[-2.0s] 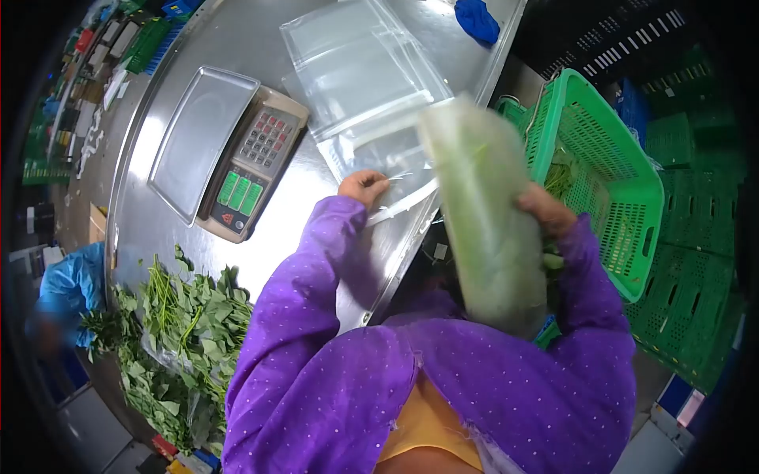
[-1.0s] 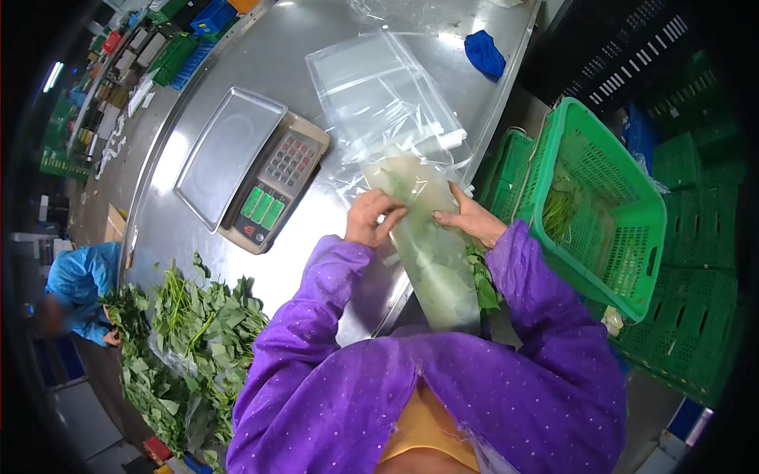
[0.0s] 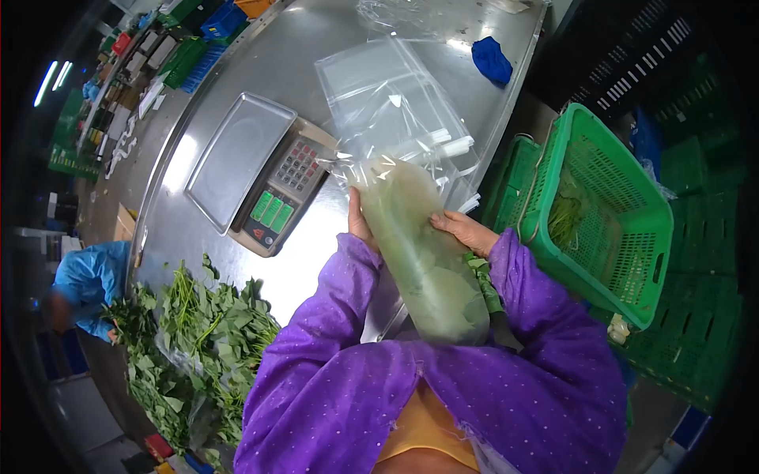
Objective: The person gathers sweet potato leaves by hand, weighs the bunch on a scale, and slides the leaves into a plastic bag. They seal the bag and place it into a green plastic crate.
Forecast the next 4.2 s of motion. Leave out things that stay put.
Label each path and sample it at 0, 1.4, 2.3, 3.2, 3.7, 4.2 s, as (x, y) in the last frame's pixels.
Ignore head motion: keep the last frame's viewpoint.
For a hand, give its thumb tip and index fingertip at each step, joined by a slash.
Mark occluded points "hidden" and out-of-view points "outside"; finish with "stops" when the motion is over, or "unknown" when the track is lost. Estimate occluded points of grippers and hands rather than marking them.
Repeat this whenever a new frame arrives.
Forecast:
bunch of sweet potato leaves: (427, 255) (356, 286) (187, 349) (204, 347) (176, 356) (218, 340)
frosted plastic wrapping sheet: (417, 249) (321, 271) (204, 320) (208, 328) (178, 347) hidden
clear self-seal plastic bag: (389, 152) (322, 254) (221, 371) (224, 363) (210, 365) (226, 341)
left hand: (349, 189)/(395, 183) (351, 343)/(369, 317) (189, 389)/(207, 395) (210, 352)/(239, 365) (191, 360)/(218, 374) (207, 365)/(226, 381)
right hand: (432, 214)/(421, 222) (408, 317)/(411, 302) (201, 295)/(212, 301) (216, 363)/(219, 352) (176, 373)/(173, 368) (83, 116)/(87, 129)

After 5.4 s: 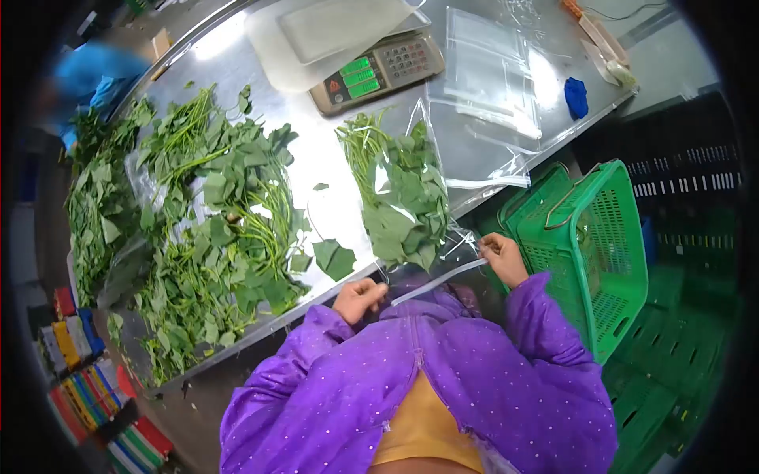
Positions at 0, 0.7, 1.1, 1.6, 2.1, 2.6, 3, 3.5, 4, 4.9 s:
bunch of sweet potato leaves: (396, 192) (406, 199) (402, 197) (403, 203) (402, 209) (399, 203) (405, 206) (403, 210) stops
clear self-seal plastic bag: (406, 201) (415, 211) (412, 208) (411, 215) (410, 221) (404, 214) (408, 217) (404, 219) stops
left hand: (383, 286)/(382, 298) (385, 286)/(384, 286) (394, 291)/(389, 286) (385, 288)/(386, 290) (375, 288)/(377, 292) (368, 290)/(370, 290) (370, 288)/(374, 275) (365, 289)/(366, 288) (354, 285)/(357, 283) (355, 287)/(354, 286)
right hand: (482, 248)/(479, 245) (485, 254)/(483, 255) (484, 255)/(484, 257) (487, 257)/(486, 258) (395, 310)/(389, 303) (503, 330)/(504, 326) (461, 240)/(457, 249) (474, 264)/(450, 258) (454, 258)/(454, 255) (455, 270)/(442, 269)

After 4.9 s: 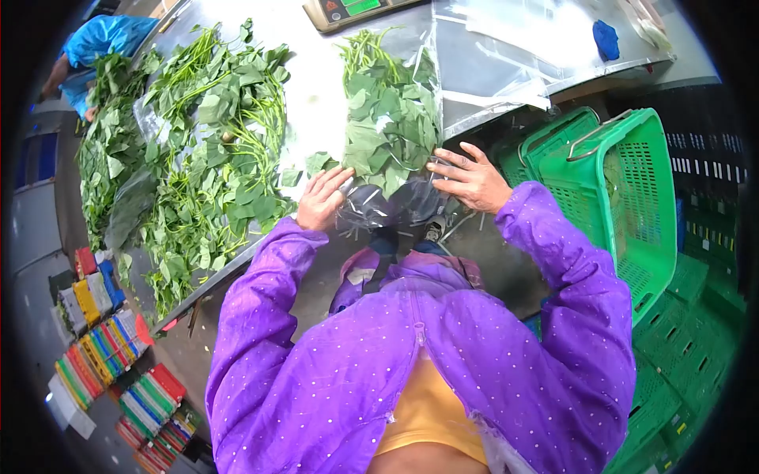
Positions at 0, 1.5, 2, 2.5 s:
bunch of sweet potato leaves: (390, 115) (391, 138) (390, 138) (387, 112)
left hand: (342, 201)/(339, 197) (325, 172)/(319, 172) (342, 174)/(336, 170) (316, 129)/(321, 109)
right hand: (456, 187)/(440, 183) (467, 139)/(462, 152) (449, 154)/(455, 151) (443, 132)/(449, 114)

